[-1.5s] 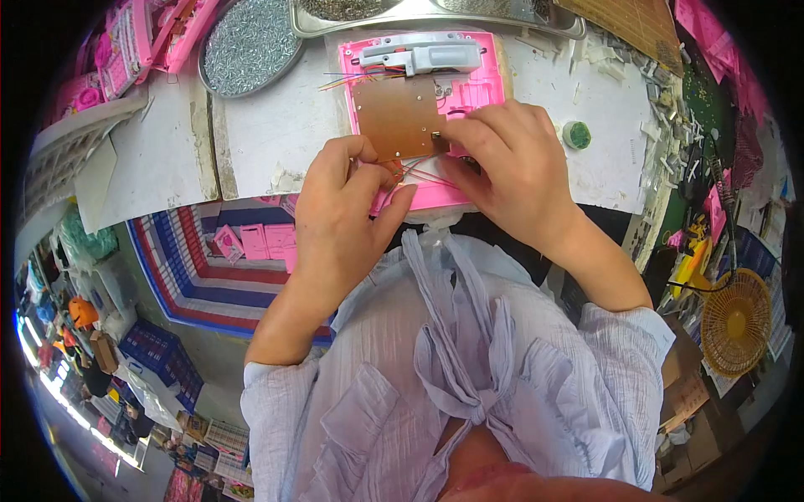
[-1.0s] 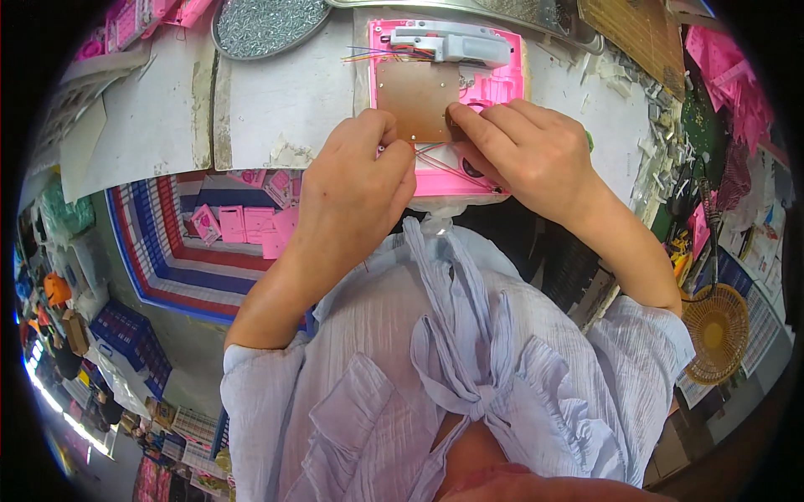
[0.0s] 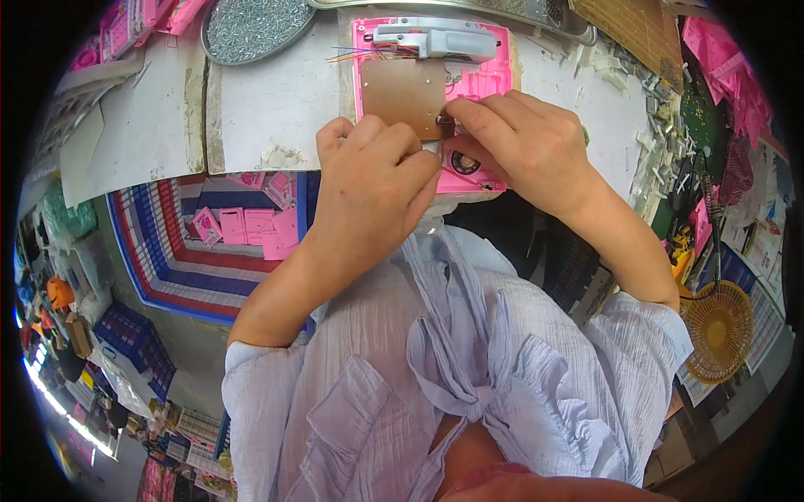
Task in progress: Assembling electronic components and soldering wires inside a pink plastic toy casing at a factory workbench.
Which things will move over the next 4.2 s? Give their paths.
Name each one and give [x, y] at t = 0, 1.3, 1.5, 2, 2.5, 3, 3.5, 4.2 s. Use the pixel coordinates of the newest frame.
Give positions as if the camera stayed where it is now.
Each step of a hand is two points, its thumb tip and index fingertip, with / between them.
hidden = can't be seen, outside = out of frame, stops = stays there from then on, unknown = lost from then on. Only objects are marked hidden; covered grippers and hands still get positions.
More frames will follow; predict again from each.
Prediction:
long red and green wire pair: hidden [377, 244] [386, 236] [372, 158] [373, 159] [385, 204] [383, 225] [379, 251]
left hand: [429, 175]/[429, 170] [420, 149]/[408, 147] [416, 147]/[403, 147] [352, 181]/[342, 184] [344, 188]/[338, 180] [392, 150]/[388, 144] [418, 145]/[409, 143] [416, 142]/[402, 151]
right hand: [469, 139]/[458, 112] [460, 116]/[472, 108] [458, 112]/[467, 101] [447, 122]/[463, 103] [444, 133]/[455, 104] stops

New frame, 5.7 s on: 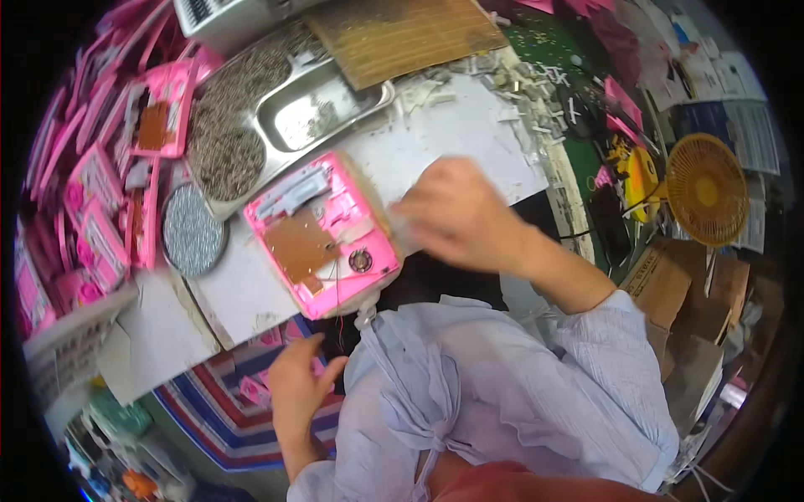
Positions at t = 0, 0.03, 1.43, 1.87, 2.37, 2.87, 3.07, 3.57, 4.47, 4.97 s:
small silver motor: hidden hidden hidden [508, 89] [501, 96] [460, 91] [431, 169] [442, 215] [470, 160] [470, 153]
long red and green wire pair: [338, 314] [338, 314] hidden [319, 299] [327, 311] [336, 324] stops
left hand: [346, 353]/[331, 333] [334, 350]/[318, 329] [338, 326]/[326, 315] [325, 321]/[312, 316] [341, 293]/[337, 268] [401, 227]/[393, 202] [446, 180]/[433, 189] [446, 237]/[418, 230] [352, 29]/[354, 27] [379, 52]/[380, 49]
right hand: [414, 236]/[396, 219] [433, 206]/[419, 187] [344, 311]/[337, 300] [506, 86]/[509, 78] [499, 103]/[494, 87] [454, 101]/[449, 75] [437, 181]/[426, 126] [452, 210]/[453, 202] [479, 181]/[482, 164] [478, 169]/[464, 139]

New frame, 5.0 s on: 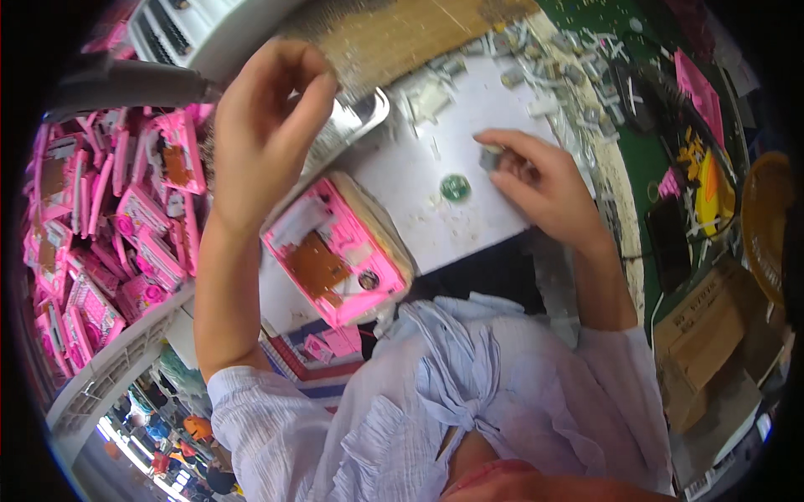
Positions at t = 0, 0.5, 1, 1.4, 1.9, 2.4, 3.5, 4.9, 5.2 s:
small silver motor: [490, 158] [462, 177] [441, 197] [378, 277] [384, 291] [377, 304] [351, 222] hidden hidden
short yellow and blue wire pair: hidden hidden [275, 260] [275, 260] [275, 260] [275, 260] [278, 256] [288, 267] [288, 273]
left hand: [329, 79]/[332, 72] [340, 320]/[338, 311] [372, 307]/[366, 297] [378, 301]/[359, 277] [376, 300]/[360, 297] [376, 305]/[360, 304] [294, 256]/[284, 254] [301, 258]/[294, 257] [294, 267]/[283, 261]
right hand: [499, 179]/[481, 142] [481, 184]/[451, 159] [444, 236]/[416, 191] [381, 305]/[359, 262] [393, 293]/[370, 251] [397, 311]/[369, 307] [365, 225]/[353, 209] [313, 246]/[299, 239] [310, 249]/[303, 239]

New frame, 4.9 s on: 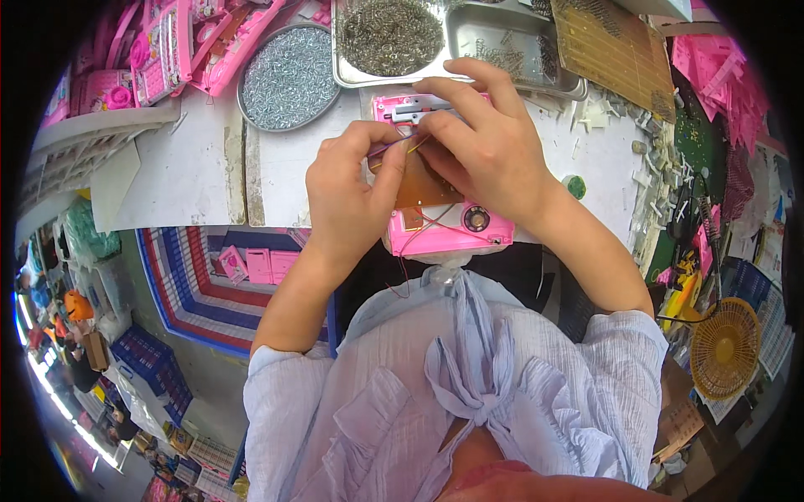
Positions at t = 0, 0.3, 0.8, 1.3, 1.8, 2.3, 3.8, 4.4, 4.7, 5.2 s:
black soldering iron: hidden hidden hidden hidden hidden hidden [569, 221] [543, 228] stops
short yellow and blue wire pair: [404, 146] [404, 151] [438, 165] [406, 144] [467, 154] [485, 152] stops
left hand: [396, 147]/[390, 140] [386, 151]/[373, 136] [384, 173]/[375, 149] [400, 153]/[396, 139] [446, 180]/[465, 143] [468, 153]/[470, 147] stops
right hand: [434, 144]/[434, 126] [432, 145]/[438, 129] [451, 154]/[450, 143] [428, 143]/[425, 129] [481, 157]/[482, 148] [492, 159]/[498, 153] [550, 224]/[563, 197] [522, 228]/[536, 214] [527, 229]/[547, 218] [525, 227]/[544, 211]

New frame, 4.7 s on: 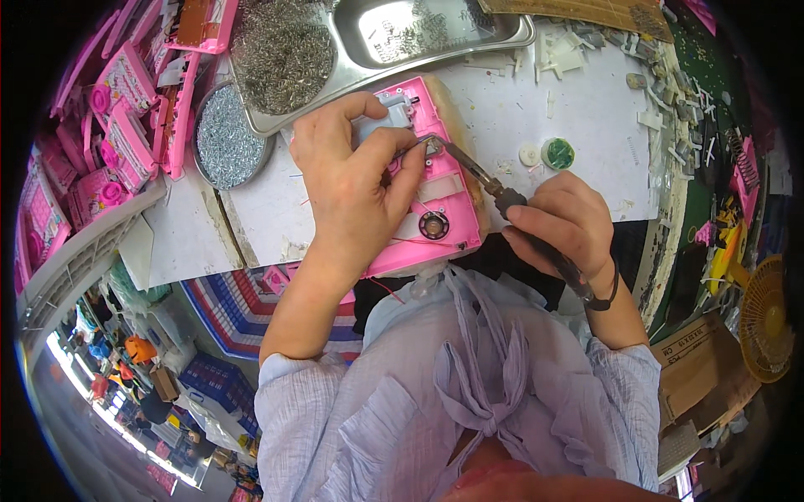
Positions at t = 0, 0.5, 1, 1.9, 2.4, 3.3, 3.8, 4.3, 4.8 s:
black soldering iron: [528, 221] [524, 215] [545, 214] [560, 217] [540, 224] [541, 226] [550, 224] [547, 212] [413, 108]
short yellow and blue wire pair: [418, 143] [419, 143] [420, 141] [419, 144] [423, 142] hidden hidden [390, 167] [390, 167]
short red wire: [305, 202] [305, 202] [305, 202] [305, 202] [305, 202] [305, 202] [321, 182] [339, 162] [353, 151]
left hand: [413, 151]/[406, 141] [413, 151]/[406, 141] [413, 150]/[408, 138] [412, 153]/[410, 139] [419, 165]/[413, 155] [417, 163]/[415, 157] [422, 170]/[414, 147] [321, 175]/[321, 165] [360, 153]/[360, 140]
right hand: [505, 219]/[510, 210] [502, 217]/[509, 200] [520, 215]/[534, 194] [534, 222]/[551, 199] [518, 227]/[529, 209] [518, 229]/[531, 206] [524, 227]/[540, 203] [522, 216]/[541, 184] [379, 142]/[348, 65]

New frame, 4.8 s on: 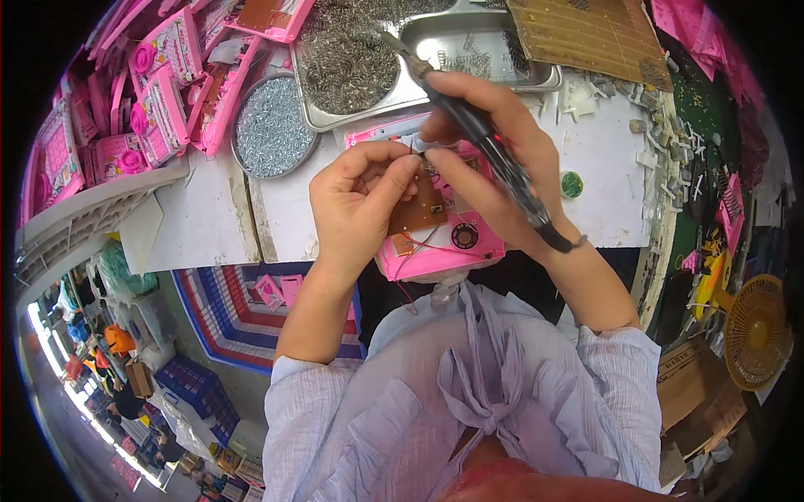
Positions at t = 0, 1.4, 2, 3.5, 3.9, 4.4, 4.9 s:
black soldering iron: [475, 128] [518, 223] [514, 220] [522, 219] [516, 213] [516, 212] [529, 218]
left hand: [409, 162]/[408, 151] [412, 169]/[400, 174] unknown
right hand: [438, 152]/[433, 82] [494, 223]/[497, 201] [492, 220]/[492, 197] [503, 218]/[507, 196] [494, 213]/[491, 192] [491, 211]/[494, 188] [504, 219]/[513, 194]

